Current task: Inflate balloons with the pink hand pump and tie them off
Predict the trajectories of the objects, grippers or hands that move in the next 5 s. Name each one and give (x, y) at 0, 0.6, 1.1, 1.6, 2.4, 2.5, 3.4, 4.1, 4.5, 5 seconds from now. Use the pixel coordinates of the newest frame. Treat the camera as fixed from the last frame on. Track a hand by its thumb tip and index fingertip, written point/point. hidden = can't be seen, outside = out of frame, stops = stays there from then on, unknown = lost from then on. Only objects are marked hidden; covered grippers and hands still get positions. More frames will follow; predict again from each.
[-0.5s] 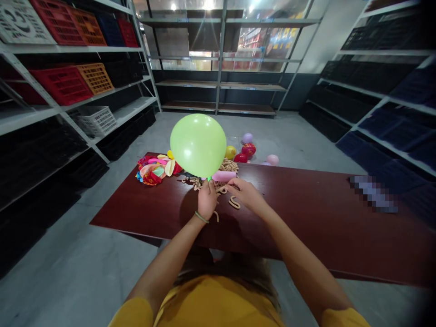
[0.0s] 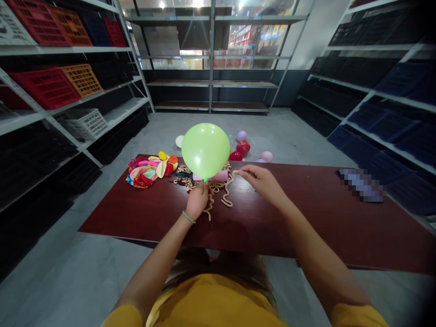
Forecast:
light green balloon: (205, 150) (240, 172) (234, 199) (235, 186) (242, 179) (229, 194) (232, 205) (224, 184) (223, 153) (167, 104)
short piece of beige cord: (228, 183) hidden hidden hidden hidden hidden hidden (188, 181) (196, 175) (193, 169)
left hand: (207, 183)/(210, 188) (207, 182)/(207, 188) (200, 181)/(201, 186) (200, 182)/(198, 190) (205, 184)/(203, 188) (203, 182)/(203, 184) (199, 178)/(202, 176) (199, 167)/(195, 169) (200, 163)/(199, 169) (194, 164)/(189, 170)
right hand: (239, 171)/(237, 175) (205, 163)/(199, 168) (202, 189)/(205, 179) (203, 180)/(206, 182) (209, 180)/(212, 183) (208, 179)/(201, 171) (203, 168)/(204, 176) (206, 173)/(198, 177) (190, 189)/(200, 177) (197, 179)/(200, 178)

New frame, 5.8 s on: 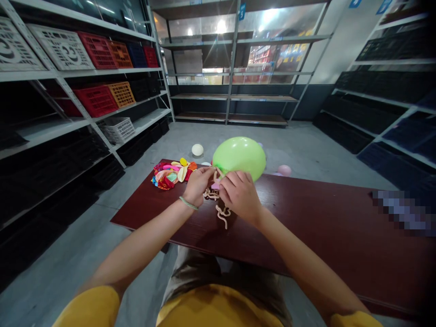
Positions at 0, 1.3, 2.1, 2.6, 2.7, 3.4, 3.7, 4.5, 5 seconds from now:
light green balloon: (240, 159) (247, 219) (250, 219) (246, 217) (245, 214) (240, 192) (232, 184) (232, 180) (228, 178)
short piece of beige cord: (217, 176) (234, 184) (231, 195) (224, 194) (221, 195) (218, 198) (220, 206) (215, 203) (216, 203)
left hand: (220, 169)/(217, 174) (227, 194)/(226, 191) (235, 206)/(228, 214) (228, 195)/(226, 210) (224, 191)/(225, 206) (224, 196)/(220, 197) (229, 202)/(223, 201) (213, 196)/(212, 194) (214, 197)/(213, 195)
right hand: (221, 186)/(221, 187) (246, 181)/(244, 184) (223, 183)/(238, 194) (228, 181)/(228, 192) (233, 184)/(228, 191) (238, 203)/(237, 206) (228, 191)/(228, 192) (222, 195)/(221, 198) (219, 194)/(219, 196)

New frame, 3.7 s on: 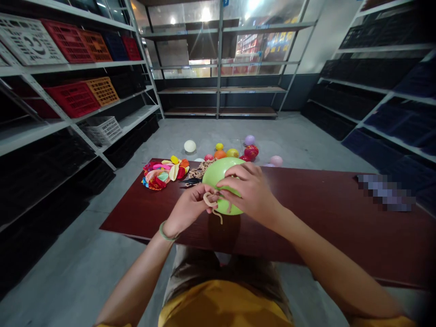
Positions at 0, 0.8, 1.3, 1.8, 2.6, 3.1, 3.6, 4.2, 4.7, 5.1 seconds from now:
light green balloon: (225, 180) (226, 175) (221, 173) (224, 175) (223, 176) (219, 146) (224, 159) (233, 154) (218, 161) (218, 161)
short piece of beige cord: (213, 203) (208, 200) (210, 200) (210, 196) (215, 191) (211, 178) (230, 195) (244, 185) hidden hidden
left hand: (222, 199)/(216, 197) (206, 194)/(205, 191) (207, 195)/(206, 192) (206, 192)/(205, 189) (210, 187)/(209, 191) (211, 178)/(208, 180) (232, 191)/(232, 194) (227, 166)/(212, 146) (228, 136)/(216, 129) (206, 144)/(206, 143)
right hand: (221, 187)/(221, 189) (214, 192)/(215, 195) (212, 192)/(212, 193) (219, 184)/(220, 189) (232, 185)/(230, 189) (245, 172)/(240, 157) (249, 167)/(249, 151) (260, 161)/(271, 142) unknown

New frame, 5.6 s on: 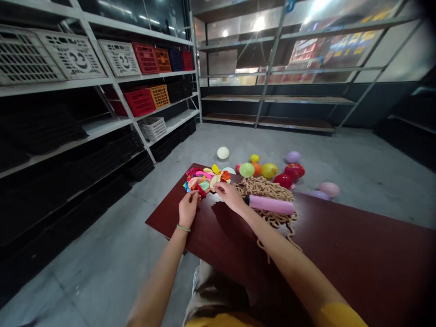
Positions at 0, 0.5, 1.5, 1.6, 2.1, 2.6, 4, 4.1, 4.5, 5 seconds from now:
red balloon with gold print: (200, 191) (200, 190) (272, 211) (270, 213) (284, 208) (258, 202) (237, 191) (237, 191) (235, 194) (235, 194)
pink hand pump: (268, 204) (268, 204) (268, 204) (268, 204) (268, 204) (268, 204) (279, 234) (279, 233) (279, 234) (271, 232)
left hand: (198, 193)/(200, 191) (190, 190)/(192, 189) (266, 202)/(265, 203) (264, 203)/(263, 203) (268, 207)/(274, 223) (262, 202)/(267, 205) (234, 188)/(237, 185) (235, 189)/(238, 186) (244, 191)/(246, 189) (241, 188)/(247, 191)
right hand: (216, 189)/(212, 187) (206, 187)/(204, 187) (288, 216)/(279, 212) (286, 217)/(281, 216) (283, 210)/(280, 211) (268, 222)/(259, 214) (290, 251)/(281, 224) (290, 250)/(281, 224) (290, 250)/(280, 224) (280, 248)/(275, 220)

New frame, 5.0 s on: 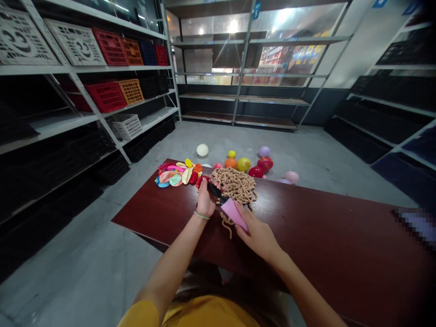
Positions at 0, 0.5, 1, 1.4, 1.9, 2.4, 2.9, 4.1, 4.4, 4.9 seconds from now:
red balloon with gold print: (201, 182) (205, 177) (180, 157) (198, 162) (203, 164) (175, 154) (188, 152) (180, 159) (187, 162) (195, 159)
pink hand pump: (232, 212) (236, 218) (237, 223) (230, 221) (233, 221) (239, 232) (233, 224) (231, 226) (228, 220) (232, 223)
left hand: (206, 176)/(212, 178) (208, 170)/(213, 177) (187, 163)/(194, 170) (200, 171)/(205, 178) (207, 174)/(210, 182) (186, 163)/(190, 170) (196, 166)/(200, 173) (193, 173)/(197, 180) (199, 176)/(202, 183) (203, 174)/(208, 182)
right hand: (240, 224)/(236, 201) (244, 231)/(242, 206) (244, 234)/(242, 212) (237, 234)/(236, 211) (237, 233)/(238, 210) (244, 246)/(242, 221) (238, 237)/(238, 213) (236, 238)/(235, 216) (232, 234)/(232, 212) (236, 235)/(236, 214)

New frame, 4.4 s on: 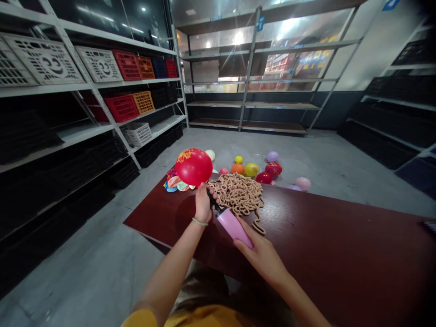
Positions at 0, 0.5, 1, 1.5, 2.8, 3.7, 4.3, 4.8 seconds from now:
red balloon with gold print: (193, 167) (201, 165) (197, 169) (202, 166) (183, 165) (195, 161) (188, 159) (194, 165)
pink hand pump: (233, 226) (237, 229) (245, 235) (233, 227) (247, 244) (245, 239) (251, 239) (232, 218)
left hand: (205, 181)/(208, 188) (208, 179)/(213, 187) (212, 179)/(214, 186) (204, 179)/(209, 187) (197, 174)/(200, 180) (206, 177)/(210, 183) (199, 172)/(203, 179) (206, 176)/(209, 183)
right hand: (237, 240)/(237, 217) (241, 241)/(242, 219) (250, 250)/(250, 226) (236, 238)/(237, 218) (252, 259)/(250, 235) (250, 252)/(249, 229) (256, 254)/(255, 228) (236, 229)/(237, 209)

